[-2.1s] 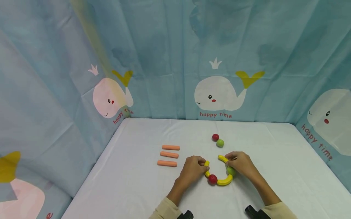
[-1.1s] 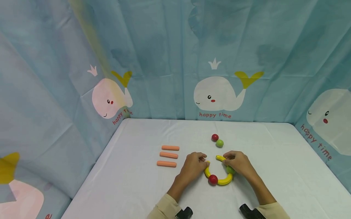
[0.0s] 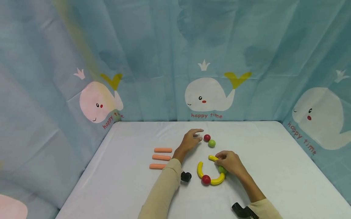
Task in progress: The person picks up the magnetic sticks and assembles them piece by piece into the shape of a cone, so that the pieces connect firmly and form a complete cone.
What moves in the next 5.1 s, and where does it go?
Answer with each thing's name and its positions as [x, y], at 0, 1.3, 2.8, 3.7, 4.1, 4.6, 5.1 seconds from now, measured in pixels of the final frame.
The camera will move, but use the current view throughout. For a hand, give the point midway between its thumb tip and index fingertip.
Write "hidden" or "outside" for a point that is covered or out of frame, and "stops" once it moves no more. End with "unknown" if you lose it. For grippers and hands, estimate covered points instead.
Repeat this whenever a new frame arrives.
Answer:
red magnetic ball: [207, 138] [204, 138] [201, 151] [204, 157] stops
left hand: [200, 135] [202, 137] [199, 152] [202, 159] [203, 159] [199, 166] [198, 165]

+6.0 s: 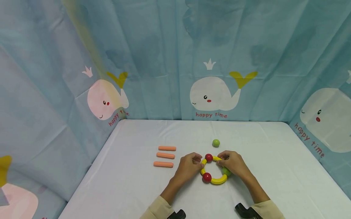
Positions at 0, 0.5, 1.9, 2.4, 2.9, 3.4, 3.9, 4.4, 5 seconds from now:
red magnetic ball: [209, 158] [209, 158] [216, 158] [223, 161] [226, 164] stops
orange magnetic stick: [163, 164] [163, 164] [167, 163] [170, 159] [176, 154] [184, 151] [195, 146] [208, 147] [209, 148]
left hand: [200, 163] [179, 162] [162, 166] [165, 163] [174, 158] [182, 154] [194, 150] [206, 150] [205, 152]
right hand: [215, 162] [208, 159] [211, 159] [217, 161] [222, 165] stops

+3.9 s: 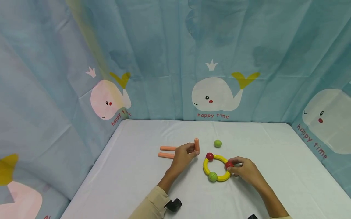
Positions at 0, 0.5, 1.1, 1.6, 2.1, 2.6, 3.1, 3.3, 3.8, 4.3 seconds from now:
red magnetic ball: [229, 166] [229, 166] [229, 166] [233, 164] [235, 164] [234, 166] [232, 168] [230, 169] [228, 170] [224, 172]
orange magnetic stick: [197, 146] [210, 147] [210, 149] [214, 146] [217, 145] stops
orange magnetic stick: [167, 155] [167, 155] [167, 155] [167, 155] [167, 155] [168, 156] [169, 158] [169, 158] [172, 152] [177, 147]
left hand: [196, 150] [208, 150] [206, 152] [188, 153] [171, 155] [163, 158] [162, 161] [163, 161] [167, 154] [173, 152]
right hand: [225, 167] [225, 167] [225, 167] [229, 165] [232, 164] [231, 166] [228, 169] [227, 169] [224, 171] [222, 174]

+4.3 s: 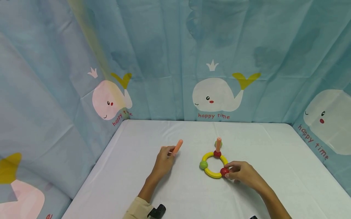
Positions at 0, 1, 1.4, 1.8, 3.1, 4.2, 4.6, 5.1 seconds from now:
red magnetic ball: [224, 172] [220, 173] [220, 173] [220, 172] [219, 174] [204, 174] [199, 167] [198, 162]
orange magnetic stick: [218, 145] [219, 145] [219, 145] [219, 145] [219, 147] [226, 160] [222, 165] [217, 166]
orange magnetic stick: [178, 147] [199, 152] [202, 152] [202, 153] [201, 152] [208, 146] [213, 147] [218, 147]
left hand: [174, 152] [198, 155] [201, 156] [200, 157] [199, 161] [204, 155] [208, 154] [214, 155]
right hand: [222, 174] [218, 174] [218, 174] [218, 174] [215, 156] [220, 170] [217, 175] [213, 177]

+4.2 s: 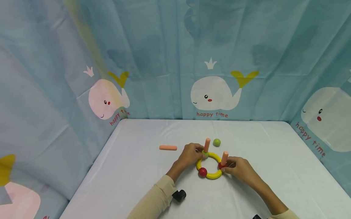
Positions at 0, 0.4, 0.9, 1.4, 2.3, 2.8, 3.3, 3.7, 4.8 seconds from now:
red magnetic ball: [202, 173] [197, 166] [197, 161] stops
orange magnetic stick: [224, 159] [221, 164] [216, 165] stops
orange magnetic stick: [207, 145] [212, 145] [217, 146] stops
left hand: [203, 154] [207, 153] [212, 154] [209, 152] [171, 146] [165, 147] [163, 150] [164, 151] [171, 147]
right hand: [219, 169] [216, 173] [211, 176] stops

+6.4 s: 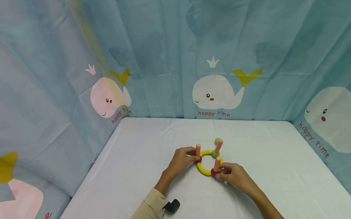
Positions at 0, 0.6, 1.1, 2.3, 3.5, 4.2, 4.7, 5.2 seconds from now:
green magnetic ball: [218, 141] [218, 141] [218, 141] [218, 143] [228, 139] [220, 137] [218, 138] [214, 139]
left hand: [197, 156] [197, 156] [197, 157] [197, 158] [198, 152] [199, 152] [200, 151] [203, 150]
right hand: [213, 175] [219, 164] [221, 146] [216, 143] [226, 138] [219, 138] [216, 138] [212, 141]

